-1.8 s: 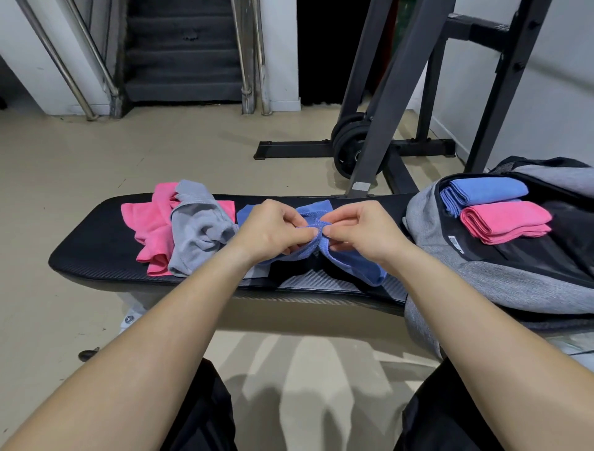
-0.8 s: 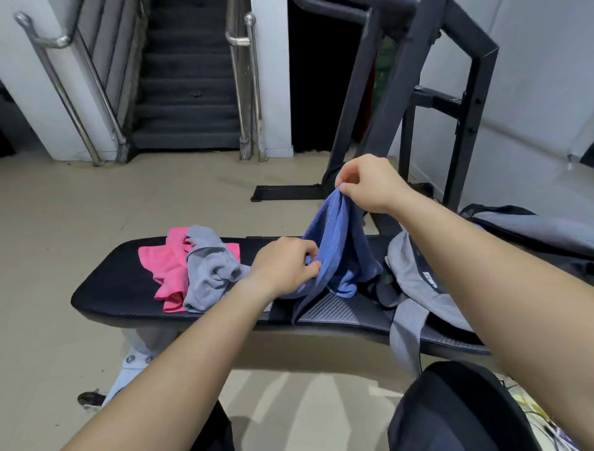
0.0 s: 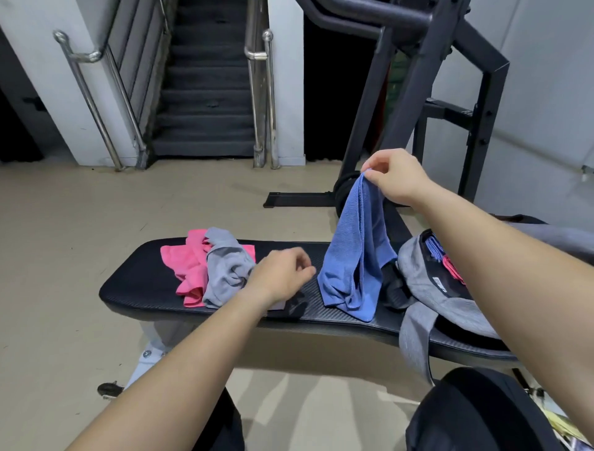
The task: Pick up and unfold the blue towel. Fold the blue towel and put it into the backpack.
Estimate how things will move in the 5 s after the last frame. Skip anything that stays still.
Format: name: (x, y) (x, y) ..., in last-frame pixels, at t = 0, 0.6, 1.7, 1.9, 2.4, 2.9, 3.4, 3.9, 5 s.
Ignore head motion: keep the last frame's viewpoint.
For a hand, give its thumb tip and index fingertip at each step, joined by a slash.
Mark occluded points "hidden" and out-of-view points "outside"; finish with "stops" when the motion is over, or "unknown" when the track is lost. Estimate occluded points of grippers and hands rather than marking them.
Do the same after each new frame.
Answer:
blue towel: (356, 251) (356, 255) (341, 263) (338, 255) (347, 214) (334, 249) (332, 260) (328, 270) (326, 284)
left hand: (313, 268)/(307, 269) (304, 273)/(306, 268) (272, 255)/(273, 255) (261, 230)/(269, 234) (257, 151)/(254, 156) (247, 165)/(242, 167) (267, 200)/(266, 204) (268, 224)/(266, 226) (270, 309)/(271, 306)
right hand: (370, 171)/(361, 175) (386, 177)/(378, 182) (417, 205)/(409, 211) (420, 199)/(411, 205) (454, 140)/(445, 142) (433, 169)/(427, 183) (401, 197)/(393, 200) (390, 228)/(385, 230) (389, 291)/(393, 292)

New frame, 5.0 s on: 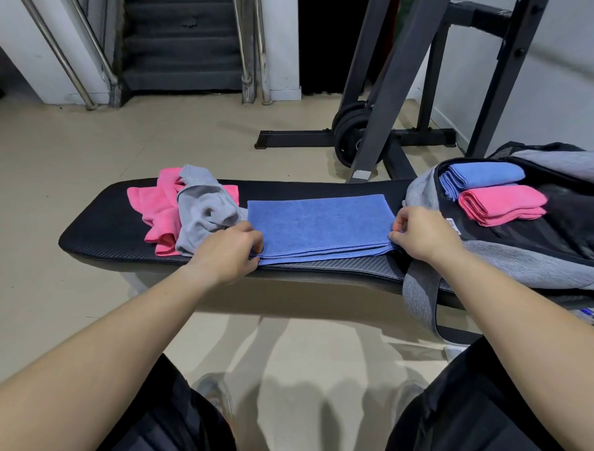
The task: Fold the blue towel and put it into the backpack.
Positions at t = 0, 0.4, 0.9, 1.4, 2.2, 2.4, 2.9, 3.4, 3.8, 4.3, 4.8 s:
blue towel: (321, 228) (319, 230) (323, 231) (321, 230) (318, 231) (319, 231) (316, 232) (304, 217) (313, 220) (321, 217) (334, 224)
left hand: (256, 257)/(256, 253) (294, 208)/(292, 205) (311, 226)/(299, 203) (305, 229)/(292, 203) (262, 230)/(248, 225) (261, 230)/(255, 218) (258, 230)/(264, 209) (265, 179)/(272, 158) (297, 192)/(302, 173) (346, 210)/(347, 194) (353, 197)/(357, 190)
right hand: (394, 234)/(399, 236) (350, 210)/(344, 198) (336, 224)/(350, 199) (331, 220)/(339, 192) (313, 234)/(311, 210) (315, 236)/(313, 211) (326, 235)/(320, 211) (284, 233)/(292, 206) (318, 221)/(325, 198) (358, 233)/(356, 210) (373, 220)/(363, 206)

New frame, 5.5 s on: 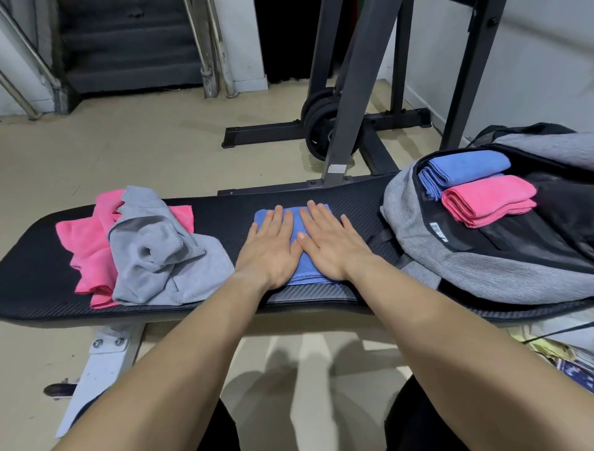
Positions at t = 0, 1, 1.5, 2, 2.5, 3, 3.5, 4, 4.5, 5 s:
blue towel: (299, 245) (300, 263) (294, 255) (292, 249) (291, 264) (291, 268) (298, 268) stops
left hand: (297, 234)/(287, 211) (273, 241)/(271, 229) (266, 227)/(250, 229) (260, 238)/(261, 226) (261, 273)/(253, 259) (270, 289)/(263, 276) (286, 224)/(275, 227) (286, 240)/(281, 241) (278, 241)/(277, 235) (281, 244)/(280, 235)
right hand: (302, 233)/(305, 209) (308, 242)/(310, 194) (316, 228)/(318, 223) (324, 229)/(315, 216) (337, 252)/(325, 244) (302, 258)/(327, 255) (302, 263)/(325, 258) (301, 230)/(302, 233) (296, 244)/(297, 230) (312, 246)/(315, 222)

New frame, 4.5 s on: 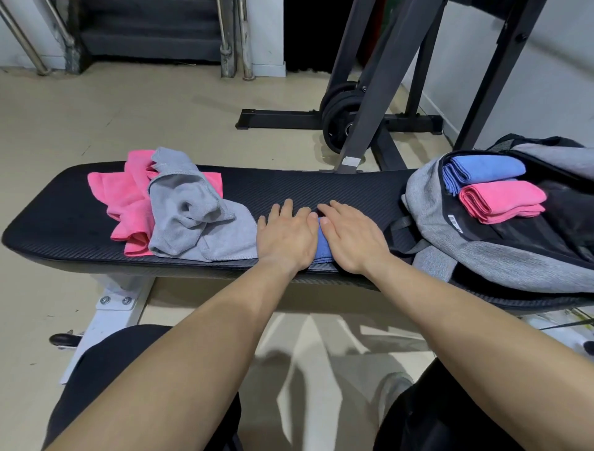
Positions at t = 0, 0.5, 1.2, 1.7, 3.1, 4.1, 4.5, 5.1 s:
blue towel: (321, 242) (324, 240) (316, 253) (313, 243) (321, 244) (485, 192) (490, 214) (482, 229)
left hand: (308, 213)/(304, 209) (310, 216)/(306, 210) (307, 218)/(301, 204) (310, 216)/(304, 205) (323, 235)/(306, 232) (522, 193)/(504, 158) (531, 213)/(512, 196) (525, 219)/(514, 214)
right hand: (324, 217)/(322, 207) (339, 222)/(341, 201) (323, 215)/(321, 200) (336, 220)/(329, 205) (335, 242)/(336, 229) (577, 184)/(581, 188) (567, 202)/(586, 202) (545, 205)/(548, 185)

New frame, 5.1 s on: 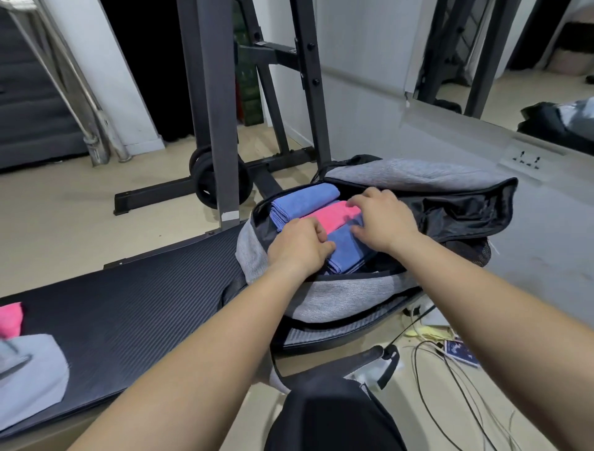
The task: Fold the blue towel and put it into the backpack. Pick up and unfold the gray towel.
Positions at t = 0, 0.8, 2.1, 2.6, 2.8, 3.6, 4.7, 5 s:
blue towel: (347, 245) (346, 244) (340, 236) stops
gray towel: (26, 376) (26, 376) (26, 376) (26, 376) (26, 376) (14, 356) (133, 299) (153, 312)
left hand: (332, 244)/(321, 244) (329, 288)/(304, 301) (283, 229)/(265, 208) (84, 306)/(70, 266) outside outside outside/(13, 294) (26, 306)/(39, 299)
right hand: (349, 223)/(349, 204) (322, 259)/(332, 220) (305, 238)/(343, 208) (115, 281)/(161, 245) outside/(49, 297) outside (137, 206)/(118, 212) (161, 260)/(146, 266)

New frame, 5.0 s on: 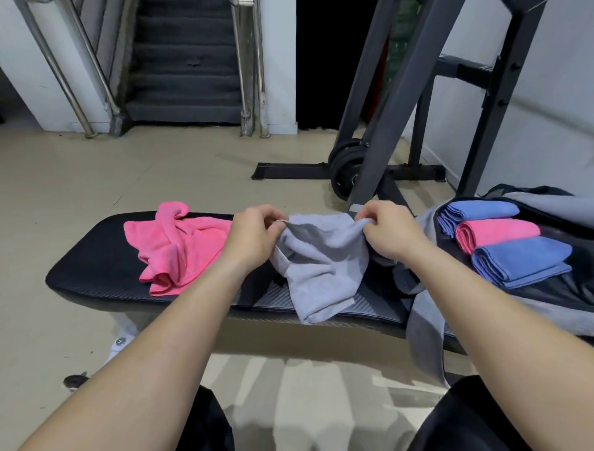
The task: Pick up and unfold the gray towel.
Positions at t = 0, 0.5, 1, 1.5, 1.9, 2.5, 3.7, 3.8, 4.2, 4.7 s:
gray towel: (322, 263) (316, 271) (293, 260) (293, 264) (292, 265) (287, 257) (282, 260) (281, 259) (292, 261) (292, 261)
left hand: (280, 224)/(286, 222) (316, 244)/(313, 245) (270, 210)/(266, 214) (297, 228)/(297, 236) (312, 235)/(311, 240) (274, 205)/(273, 208) (275, 217)/(272, 216) (268, 220)/(265, 212) (299, 229)/(299, 230) (281, 234)/(294, 229)
right hand: (374, 223)/(358, 224) (313, 241)/(318, 238) (349, 233)/(349, 236) (322, 230)/(323, 234) (315, 231)/(314, 235) (357, 230)/(359, 232) (323, 245)/(325, 251) (351, 222)/(349, 227) (340, 225)/(341, 225) (328, 223)/(329, 225)

